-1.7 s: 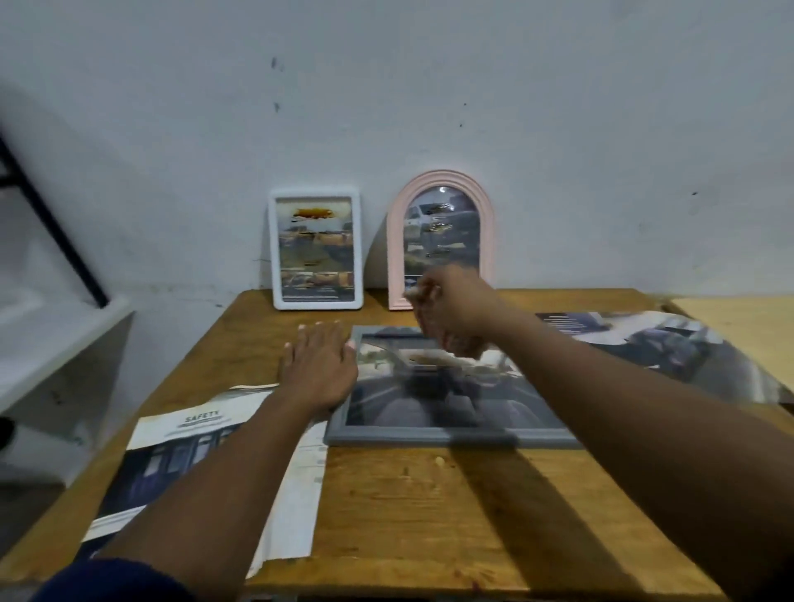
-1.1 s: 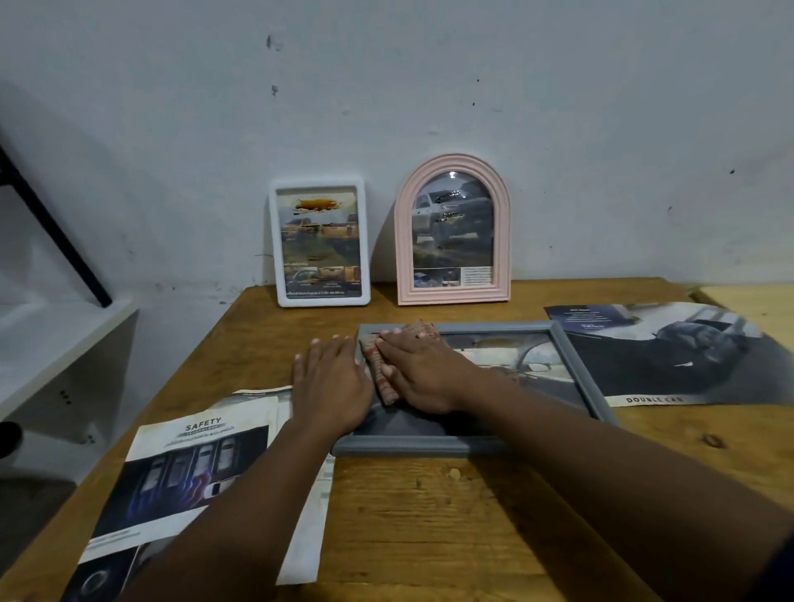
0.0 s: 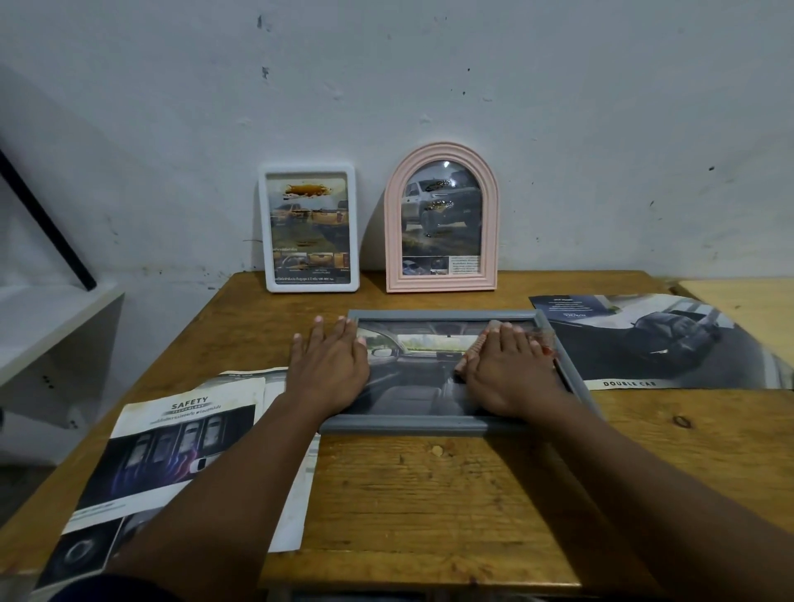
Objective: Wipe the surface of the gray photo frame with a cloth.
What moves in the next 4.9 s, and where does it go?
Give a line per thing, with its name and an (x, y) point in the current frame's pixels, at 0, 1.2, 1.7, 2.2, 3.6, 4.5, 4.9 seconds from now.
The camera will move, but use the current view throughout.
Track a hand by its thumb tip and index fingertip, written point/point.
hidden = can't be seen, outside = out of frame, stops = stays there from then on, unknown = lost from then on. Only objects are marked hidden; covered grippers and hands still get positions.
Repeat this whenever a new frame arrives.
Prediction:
gray photo frame: (444, 370) (451, 370) (463, 371) (456, 372) (467, 367) (455, 371) (451, 371)
red checked cloth: (502, 355) (493, 366) (414, 376) (537, 408) (501, 405) (371, 387) (380, 327)
left hand: (360, 336)/(350, 316) (358, 330)/(353, 308) (356, 327)/(352, 312) (359, 329)/(353, 311) (442, 354)/(441, 331) (365, 400)/(365, 366) (385, 334)/(360, 304)
right hand: (469, 355)/(494, 323) (481, 371)/(480, 331) (370, 395)/(360, 364) (531, 420)/(498, 388) (470, 439)/(461, 384) (521, 355)/(527, 343) (520, 356)/(527, 336)

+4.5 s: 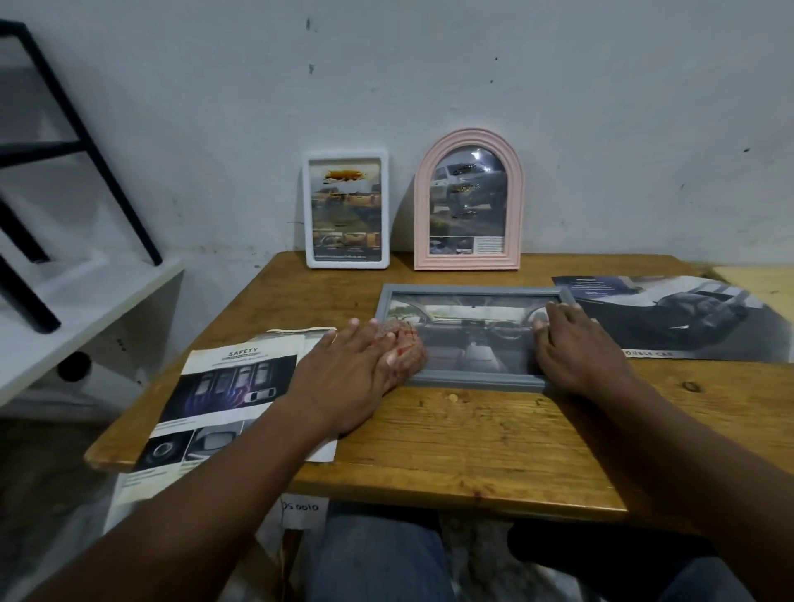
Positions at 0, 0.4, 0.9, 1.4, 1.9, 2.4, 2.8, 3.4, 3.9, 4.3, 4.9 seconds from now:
gray photo frame: (474, 335) (470, 337) (479, 342) (484, 339) (475, 337) (486, 335) (486, 334) (480, 336) (535, 247) (635, 201) (621, 201)
red checked cloth: (397, 348) (407, 300) (493, 297) (494, 299) (531, 311) (714, 333) (732, 443) (690, 417) (690, 417) (690, 417) hidden
left hand: (390, 353)/(392, 328) (411, 304)/(390, 279) (494, 293)/(481, 269) (477, 278)/(467, 251) (431, 311)/(415, 293) (435, 310)/(419, 287) (431, 323)/(411, 294) (396, 320)/(388, 316) (440, 230)/(433, 226) (564, 202)/(531, 183) (581, 221)/(552, 178)
right hand: (536, 322)/(544, 314) (535, 323)/(545, 308) (538, 323)/(554, 300) (508, 299)/(512, 267) (540, 324)/(534, 310) (713, 293)/(691, 299) (654, 387)/(682, 407) (573, 330)/(586, 329) (637, 231)/(655, 249) (728, 211)/(743, 215) (691, 218)/(703, 216)

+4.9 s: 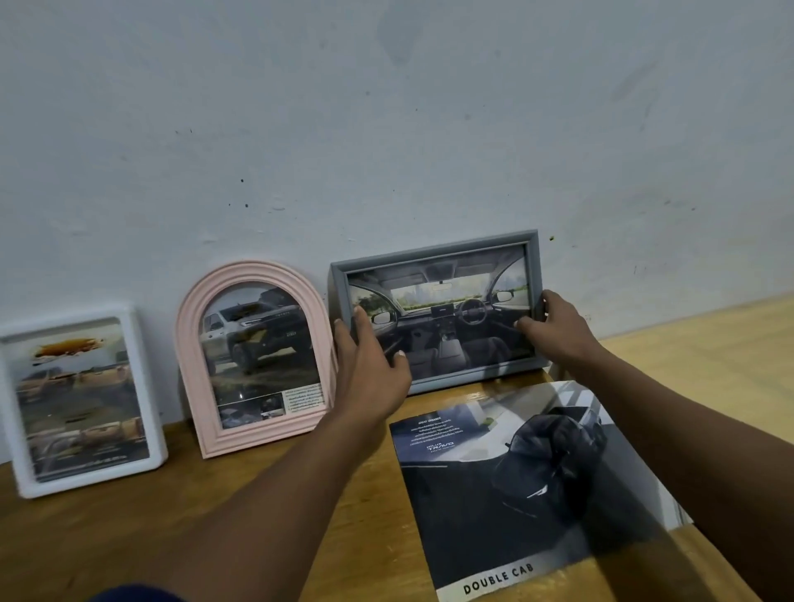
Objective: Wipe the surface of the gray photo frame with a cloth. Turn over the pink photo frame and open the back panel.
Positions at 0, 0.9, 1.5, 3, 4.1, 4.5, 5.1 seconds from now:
pink arched photo frame: (258, 357) (258, 357) (235, 360) outside outside outside outside
brown arched back panel: hidden hidden hidden outside (292, 597) stops
arched car brochure picture: (261, 356) (261, 356) (242, 357) hidden hidden hidden hidden
left hand: (401, 351)/(356, 302) (408, 352)/(367, 305) (211, 379)/(170, 351) (149, 503)/(175, 556) (224, 519)/(218, 473) (222, 518)/(218, 472) (224, 516)/(214, 468)
right hand: (518, 322)/(531, 315) (513, 333)/(529, 287) (319, 353)/(331, 337) (286, 500)/(311, 470) (259, 477)/(282, 456) (246, 486)/(266, 460) (226, 483)/(259, 436)

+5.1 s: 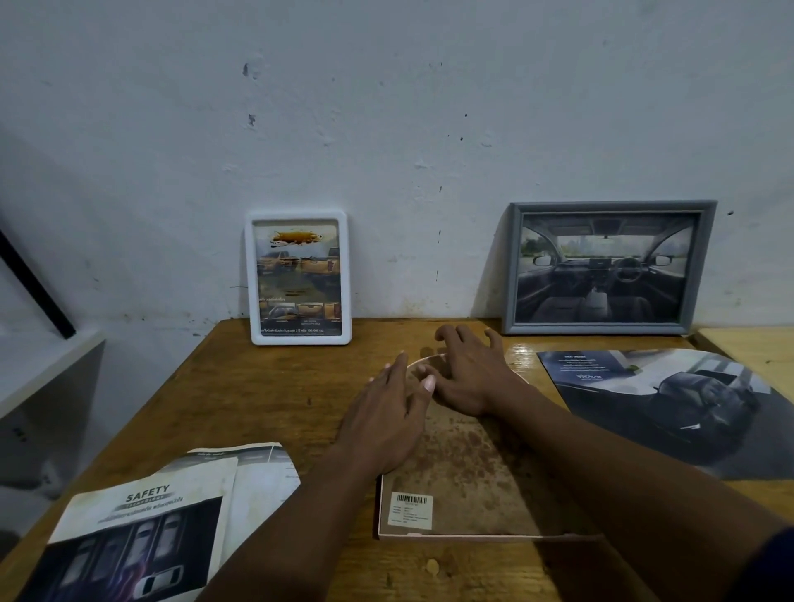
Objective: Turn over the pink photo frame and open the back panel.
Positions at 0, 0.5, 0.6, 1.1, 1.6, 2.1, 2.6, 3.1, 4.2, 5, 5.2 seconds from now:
pink arched photo frame: (469, 454) (471, 454) (471, 454) (473, 461) (480, 535) (473, 505) (449, 455) (435, 441) (425, 456) stops
brown arched back panel: (469, 452) (471, 452) (471, 452) (471, 444) (471, 439) (517, 376) (619, 421) (572, 437) stops
arched car brochure picture: hidden hidden hidden hidden hidden hidden (450, 442) (450, 442) (446, 391) (720, 427) (710, 427)
left hand: (432, 380)/(405, 350) (432, 379)/(404, 350) (433, 379)/(406, 350) (429, 367)/(405, 337) (427, 370)/(393, 322) (450, 329)/(406, 278) (437, 397)/(410, 356) (421, 380)/(394, 341) (402, 369)/(385, 340) (675, 438)/(652, 400) (667, 435)/(646, 397)
right hand: (417, 362)/(432, 337) (420, 355)/(431, 314) (421, 354)/(433, 311) (419, 338)/(430, 309) (466, 324)/(482, 303) (575, 310)/(580, 273) (635, 365)/(635, 345) (540, 378)/(545, 354) (475, 345)/(483, 308) (684, 406)/(685, 393) (681, 404)/(675, 385)

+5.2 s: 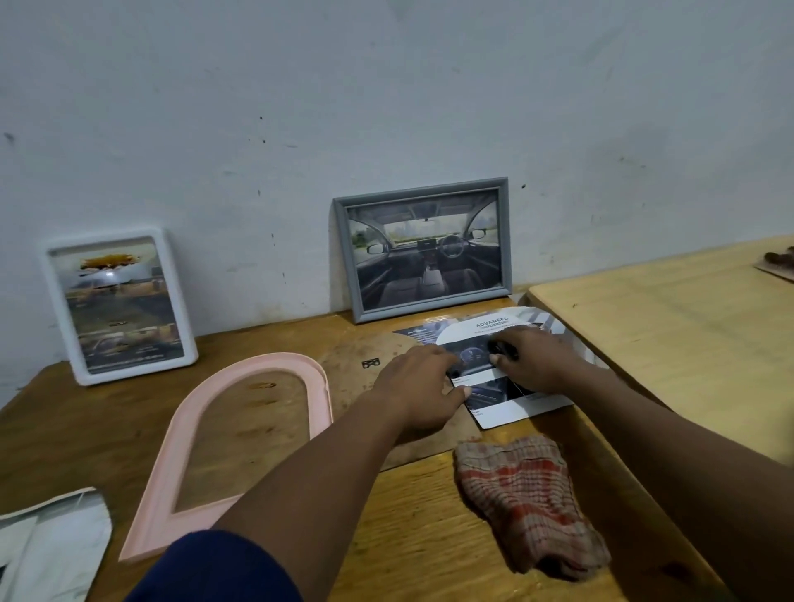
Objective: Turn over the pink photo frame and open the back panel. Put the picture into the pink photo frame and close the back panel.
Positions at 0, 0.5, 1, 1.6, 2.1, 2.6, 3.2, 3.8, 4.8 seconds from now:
brown arched back panel: (370, 391) (370, 391) (370, 391) (370, 391) (370, 391) (370, 391) (370, 391) (375, 409) (341, 371)
arched picture with white back: (35, 531) (35, 531) (35, 531) outside (122, 502) (249, 445) (244, 444) (247, 437) (245, 434)
left hand: (470, 385)/(461, 355) (312, 386)/(306, 340) (38, 507)/(26, 464) outside/(7, 506) (44, 498)/(59, 495) (193, 437)/(191, 401) (202, 430)/(187, 395) (226, 426)/(203, 394) (211, 416)/(200, 395)
right hand: (490, 355)/(490, 340) (342, 361)/(342, 334) (86, 493)/(103, 464) (36, 552)/(36, 496) (157, 383)/(124, 369) (278, 382)/(264, 369) (274, 375)/(290, 346) (374, 390)/(436, 338) (370, 334)/(399, 331)

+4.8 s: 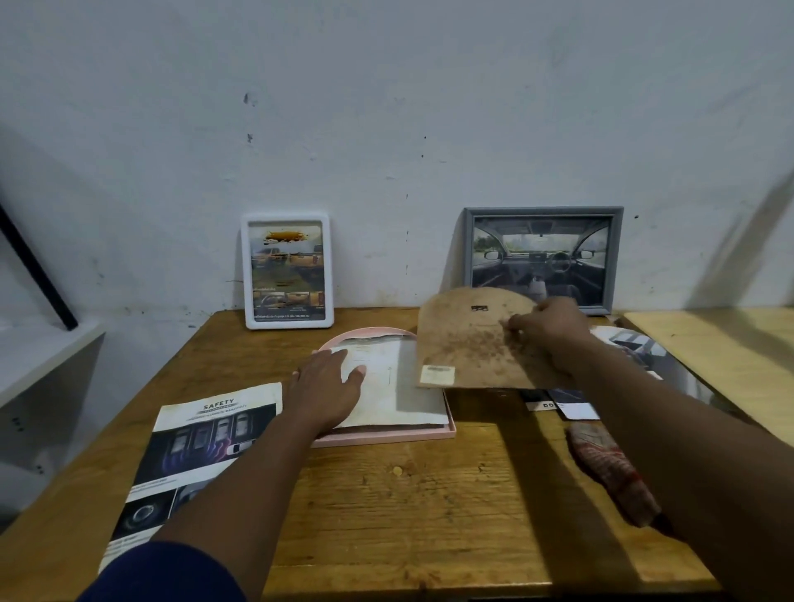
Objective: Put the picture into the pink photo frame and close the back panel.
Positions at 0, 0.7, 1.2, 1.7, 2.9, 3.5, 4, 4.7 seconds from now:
pink arched photo frame: (382, 387) (370, 392) (370, 385) (371, 386) (371, 388) (370, 388) (439, 342) (395, 371)
brown arched back panel: (486, 341) (378, 388) (377, 390) (378, 392) (378, 389) (376, 388) (442, 343) hidden
arched picture with white back: (385, 385) hidden hidden hidden hidden hidden hidden (398, 367)
left hand: (360, 365)/(345, 350) (361, 377)/(346, 352) (365, 371)/(348, 345) (366, 365)/(354, 339) (374, 381)/(353, 352) (359, 376)/(352, 351) (431, 335)/(415, 332) (346, 344)/(346, 360)
right hand: (499, 321)/(521, 324) (394, 369)/(413, 352) (382, 360)/(390, 346) (381, 359)/(388, 345) (407, 358)/(430, 346) (398, 375)/(415, 361) (476, 257)/(470, 255) (437, 350)/(448, 340)

